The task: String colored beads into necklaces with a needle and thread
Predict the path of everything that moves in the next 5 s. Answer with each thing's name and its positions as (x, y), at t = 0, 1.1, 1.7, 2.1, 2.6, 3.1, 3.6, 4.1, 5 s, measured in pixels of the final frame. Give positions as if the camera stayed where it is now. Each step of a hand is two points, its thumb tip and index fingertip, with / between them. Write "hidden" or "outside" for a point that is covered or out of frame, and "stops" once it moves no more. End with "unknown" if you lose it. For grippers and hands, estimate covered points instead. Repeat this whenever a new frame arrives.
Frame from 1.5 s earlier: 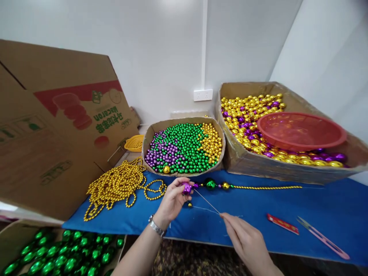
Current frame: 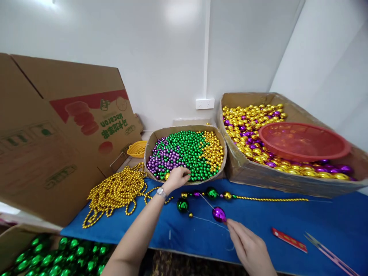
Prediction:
small green bead: hidden (202, 196) (207, 204) (208, 206) (208, 210) (211, 212) (211, 212) (215, 210) (213, 209)
large gold bead: (167, 176) (167, 176) (184, 183) (190, 189) (198, 201) (202, 204) (203, 203) (207, 200) (204, 200)
left hand: (191, 176)/(193, 176) (197, 191)/(198, 187) (183, 178)/(186, 176) (187, 185)/(192, 181) (199, 202)/(201, 191) (204, 208)/(204, 196) (206, 208)/(207, 194) (185, 171)/(186, 171) (192, 188)/(195, 185)
right hand: (232, 228)/(224, 220) (230, 228)/(222, 220) (229, 229)/(220, 221) (230, 230)/(222, 221) (227, 228)/(222, 223) (227, 227)/(223, 223) (224, 223)/(220, 217) (229, 222)/(226, 213) (228, 221)/(226, 214)

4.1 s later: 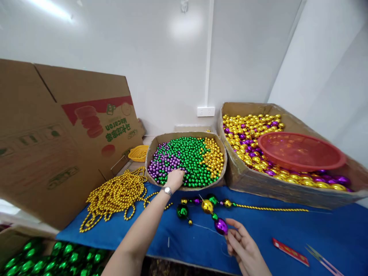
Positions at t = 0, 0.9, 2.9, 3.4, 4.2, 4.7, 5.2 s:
long needle with thread: (210, 212) (209, 212) hidden hidden (211, 215) (203, 232) (204, 232)
large purple bead: (221, 226) (220, 226) (170, 208) stops
small green bead: (215, 217) (212, 216) hidden (175, 215) stops
large gold bead: (208, 206) (205, 206) hidden (181, 219) stops
small purple bead: hidden (193, 194) hidden (188, 222) stops
large green bead: hidden hidden hidden hidden (142, 202) (186, 206) (188, 212)
left hand: (185, 177)/(186, 177) (193, 193)/(196, 190) (187, 217)/(191, 214) unknown
right hand: (229, 229)/(226, 221) (228, 229)/(226, 221) (329, 216)/(323, 213) unknown

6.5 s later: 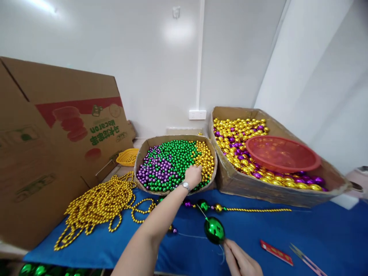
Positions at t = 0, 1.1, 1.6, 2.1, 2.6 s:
long needle with thread: hidden (206, 219) (204, 224) (199, 209) hidden
large green bead: hidden (214, 230) (211, 234) (210, 238) (209, 235)
small gold bead: hidden (195, 202) (203, 223) (209, 230) (216, 237)
left hand: (203, 173)/(205, 171) (195, 202)/(196, 197) (202, 216)/(202, 219) (198, 199)/(201, 197) (214, 245)/(218, 228)

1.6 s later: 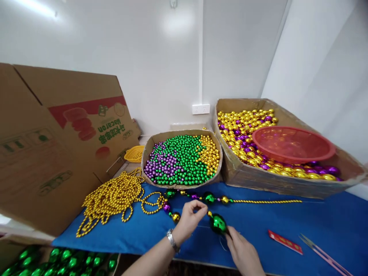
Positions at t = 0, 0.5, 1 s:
long needle with thread: (210, 215) (205, 199) hidden
small gold bead: (210, 214) (216, 220) (222, 227)
left hand: (208, 207)/(208, 209) (203, 189)/(205, 188) (221, 234)/(224, 218)
right hand: (229, 231)/(223, 227) (218, 209)/(210, 206) unknown

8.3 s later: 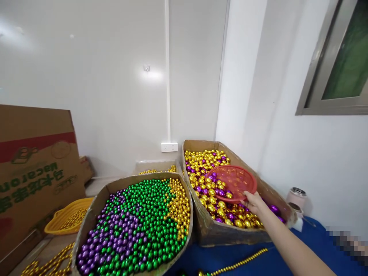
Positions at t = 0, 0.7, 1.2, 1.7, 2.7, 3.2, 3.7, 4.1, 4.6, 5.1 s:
long needle with thread: hidden hidden hidden hidden outside outside outside (231, 272) outside (211, 260)
red plastic basket: (231, 183) (183, 176) (157, 190) (156, 187) (230, 188) (233, 193) stops
right hand: (240, 185)/(241, 186) (197, 183)/(198, 175) (174, 195)/(175, 176) (176, 192)/(174, 175) (239, 188)/(252, 183) outside outside outside outside outside

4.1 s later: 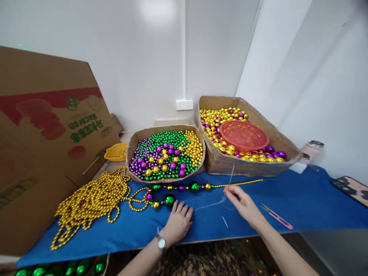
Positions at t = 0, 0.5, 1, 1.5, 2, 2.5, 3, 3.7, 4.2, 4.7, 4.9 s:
long needle with thread: (231, 176) (217, 176) (218, 167) (210, 174) (201, 180) (195, 197) (188, 202) (189, 202) (192, 194) stops
large purple bead: (182, 173) (182, 173) (182, 173) (182, 173) (184, 172) (175, 182) (172, 186) (177, 190) (192, 193) (198, 199) (198, 199)
left hand: (192, 221)/(194, 207) (197, 207)/(198, 192) (205, 203)/(206, 209) (180, 171)/(182, 171) (188, 173)/(187, 170) (172, 177)/(174, 173) (167, 182)/(169, 182) (177, 188)/(174, 184) (175, 179)/(176, 174) (176, 175)/(179, 173) (176, 173)/(179, 171)
right hand: (228, 190)/(226, 191) (221, 179)/(218, 180) (212, 183)/(208, 186) (218, 191)/(214, 191) (214, 193)/(209, 193) (206, 209)/(204, 208) (202, 216)/(198, 214) (201, 214)/(197, 212) (205, 209)/(202, 207) stops

